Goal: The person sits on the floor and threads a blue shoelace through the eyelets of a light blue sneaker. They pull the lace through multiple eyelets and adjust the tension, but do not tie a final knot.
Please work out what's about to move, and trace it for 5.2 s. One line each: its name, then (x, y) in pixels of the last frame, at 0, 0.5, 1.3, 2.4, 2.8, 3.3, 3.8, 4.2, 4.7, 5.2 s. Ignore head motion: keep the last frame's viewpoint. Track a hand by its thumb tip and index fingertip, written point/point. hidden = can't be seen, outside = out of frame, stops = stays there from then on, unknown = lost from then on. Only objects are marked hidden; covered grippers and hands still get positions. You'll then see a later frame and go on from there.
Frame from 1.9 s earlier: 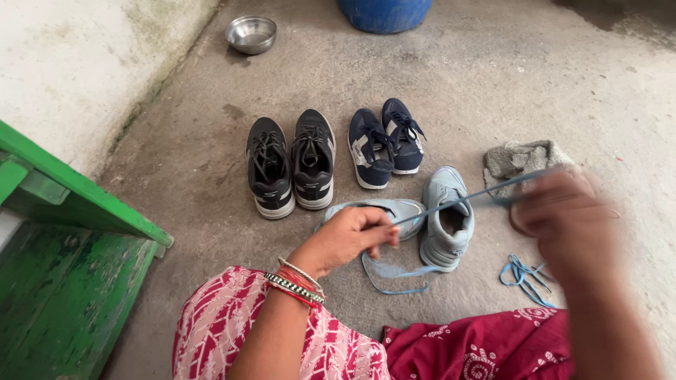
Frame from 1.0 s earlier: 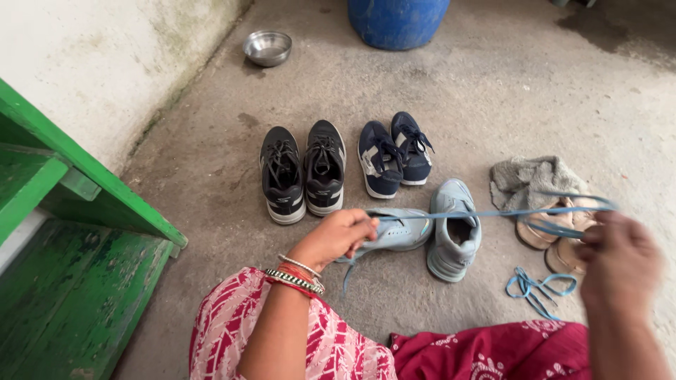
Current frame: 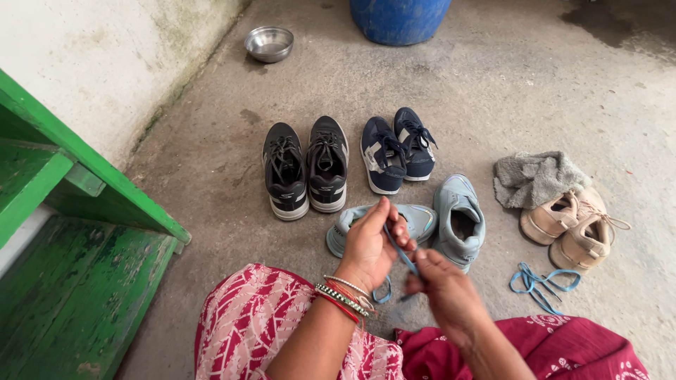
light blue sneaker with green insole: (406, 221) (406, 221) (400, 216) (385, 231) (381, 229) (381, 228) (381, 228) (380, 227) (380, 227) (374, 221)
blue shoelace: (402, 255) (410, 260) (423, 281) (393, 298) (391, 297) stops
left hand: (383, 198)/(394, 216) (422, 239)/(421, 240) (400, 249)/(391, 230) (376, 255)/(378, 253) (375, 257)/(378, 254) (376, 257)/(377, 254) (375, 256)/(374, 253) (374, 257)/(372, 252) (375, 257)/(373, 253) (376, 257)/(382, 255)
right hand: (423, 248)/(408, 256) (435, 236)/(436, 242) (449, 256)/(449, 253) (395, 277)/(394, 272) (391, 272)/(391, 270) (393, 267)/(393, 264) (389, 269)/(391, 266) (395, 268)/(397, 264) (390, 268)/(392, 264) (392, 263)/(394, 255)

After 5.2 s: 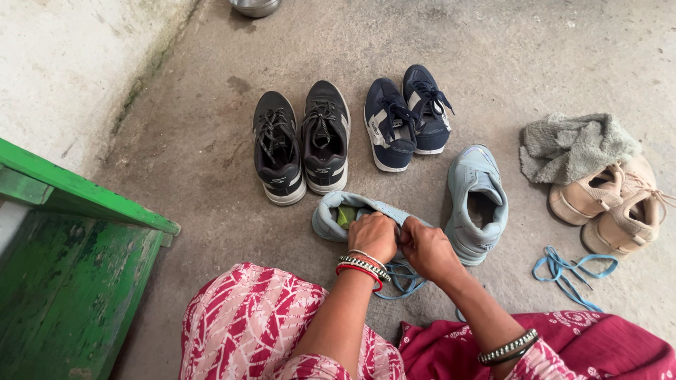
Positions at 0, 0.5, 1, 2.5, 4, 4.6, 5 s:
light blue sneaker with green insole: (382, 210) (378, 212) (381, 221) (370, 222) (412, 290) stops
blue shoelace: (401, 278) (401, 278) (400, 280) (413, 274) (470, 181) (409, 232) (409, 253)
left hand: (388, 238)/(394, 235) (392, 234)/(388, 235) (382, 235)/(378, 235) (392, 240)/(389, 233) (494, 205)/(470, 159) (524, 89)/(524, 132) (516, 90)/(515, 133)
right hand: (406, 244)/(408, 235) (402, 248)/(401, 234) (403, 253)/(399, 245) (400, 249)/(400, 241) (533, 95)/(528, 86) (479, 281)/(486, 284) (475, 213)/(474, 218)

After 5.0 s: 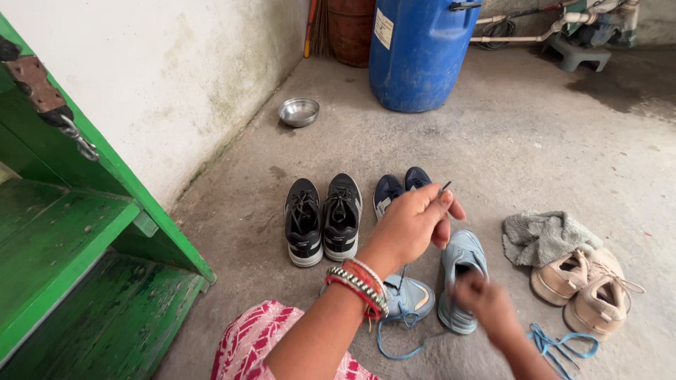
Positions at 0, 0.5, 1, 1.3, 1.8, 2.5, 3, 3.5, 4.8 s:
light blue sneaker with green insole: (395, 296) (395, 296) (395, 296) (395, 296) (395, 296) (395, 296) (391, 324) (391, 299) (398, 310)
blue shoelace: (401, 311) (453, 251) (445, 251) (439, 228) (453, 271) (437, 264) (438, 276) (468, 267) (473, 162)
left hand: (449, 192)/(457, 216) (454, 186)/(452, 198) (453, 205)/(460, 210) (441, 231)/(445, 239) (447, 236)/(446, 245) (465, 195)/(483, 206) (424, 295)/(427, 292) (392, 310)/(395, 305) (416, 295)/(408, 289)
right hand: (460, 288)/(461, 293) (459, 182)/(461, 171) (460, 178)/(460, 174) (484, 158)/(489, 149) (459, 191)/(457, 190) (469, 176)/(471, 175) (468, 200)/(468, 201) (530, 157)/(537, 158) outside

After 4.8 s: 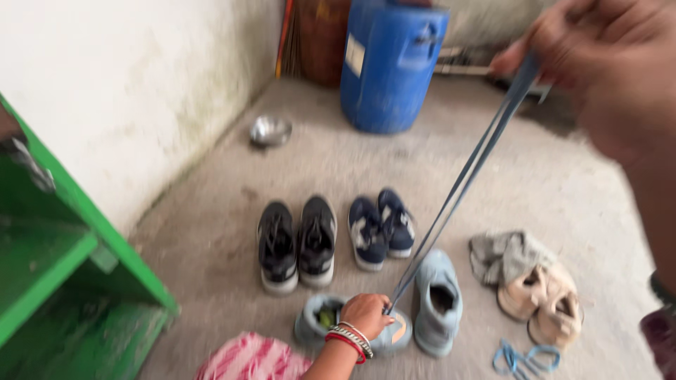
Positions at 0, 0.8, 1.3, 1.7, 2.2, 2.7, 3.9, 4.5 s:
light blue sneaker with green insole: (378, 334) hidden hidden (362, 323) stops
blue shoelace: (456, 195) (447, 157) (443, 160) (448, 189) (438, 231) (414, 271) (393, 341) (386, 360)
left hand: (395, 318)/(388, 311) (479, 50)/(485, 60) (484, 46)/(470, 66) (494, 82)/(494, 91) (493, 120)/(496, 126) (449, 190)/(450, 194) (383, 296)/(392, 293) (363, 310)/(362, 307)
right hand: (541, 39)/(534, 48) (497, 43)/(491, 34) (486, 48)/(480, 46) (504, 28)/(506, 33) (454, 247)/(455, 241) (394, 338)/(395, 316) (394, 294)/(393, 283) (382, 327)/(380, 326)

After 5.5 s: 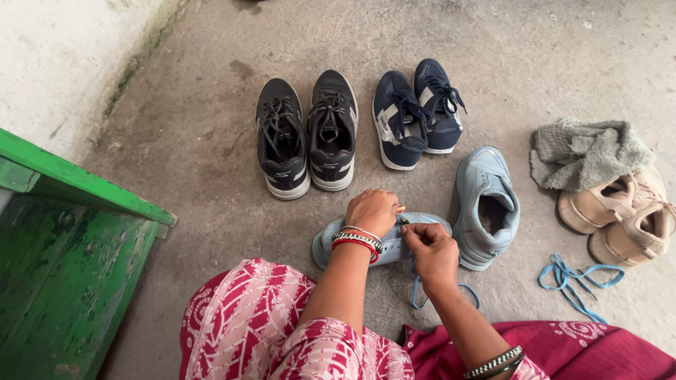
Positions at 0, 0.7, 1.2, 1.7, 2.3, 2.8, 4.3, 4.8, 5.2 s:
blue shoelace: (417, 287) (416, 292) (416, 293) (415, 287) (416, 284) (415, 288) (425, 276) stops
left hand: (402, 206)/(395, 209) (401, 205)/(396, 209) (402, 207)/(398, 210) (402, 213)/(400, 212) (399, 206)/(399, 208) (400, 207)/(400, 208) (400, 216)/(403, 217) (401, 222)/(401, 219) (402, 224)/(403, 218)
right hand: (404, 231)/(407, 229) (405, 228)/(408, 227) (404, 228)/(408, 227) (403, 228)/(406, 224) (406, 231)/(409, 228) (404, 226)/(406, 225) (409, 225)/(418, 221) (410, 225)/(411, 225) (411, 218)/(412, 220)

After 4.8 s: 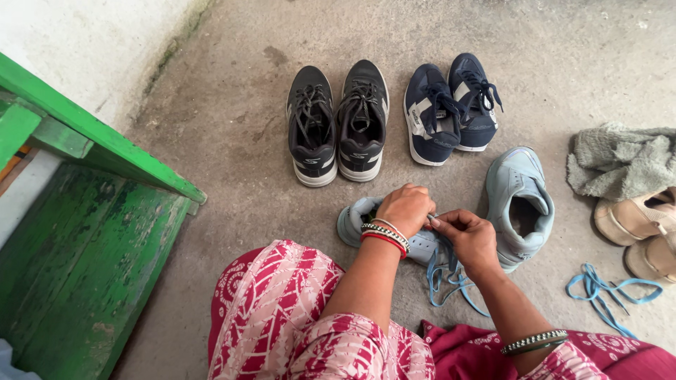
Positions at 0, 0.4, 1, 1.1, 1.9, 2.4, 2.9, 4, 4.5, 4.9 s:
light blue sneaker with green insole: (417, 243) (416, 242) (417, 239) (420, 239) (422, 233) (414, 229) (416, 228) (422, 229) (421, 232) (418, 233)
blue shoelace: (446, 277) (444, 277) (447, 274) (450, 277) (460, 283) (448, 271) (459, 274) (453, 289) (476, 297) (450, 287)
left hand: (427, 219)/(428, 216) (428, 221)/(430, 215) (426, 223)/(426, 212) (428, 224)/(428, 214) (413, 211)/(410, 203) (416, 244)/(414, 227) (418, 242)/(417, 228) (437, 233)/(429, 235) (424, 241)/(428, 232) (411, 245)/(419, 236)
right hand: (436, 223)/(437, 222) (438, 216)/(437, 218) (461, 195)/(462, 200) (506, 159)/(497, 167) (554, 159)/(558, 158) (447, 212)/(448, 215) (456, 207)/(455, 215) (483, 265)/(485, 244) (604, 228)/(579, 220) (478, 259)/(472, 260)

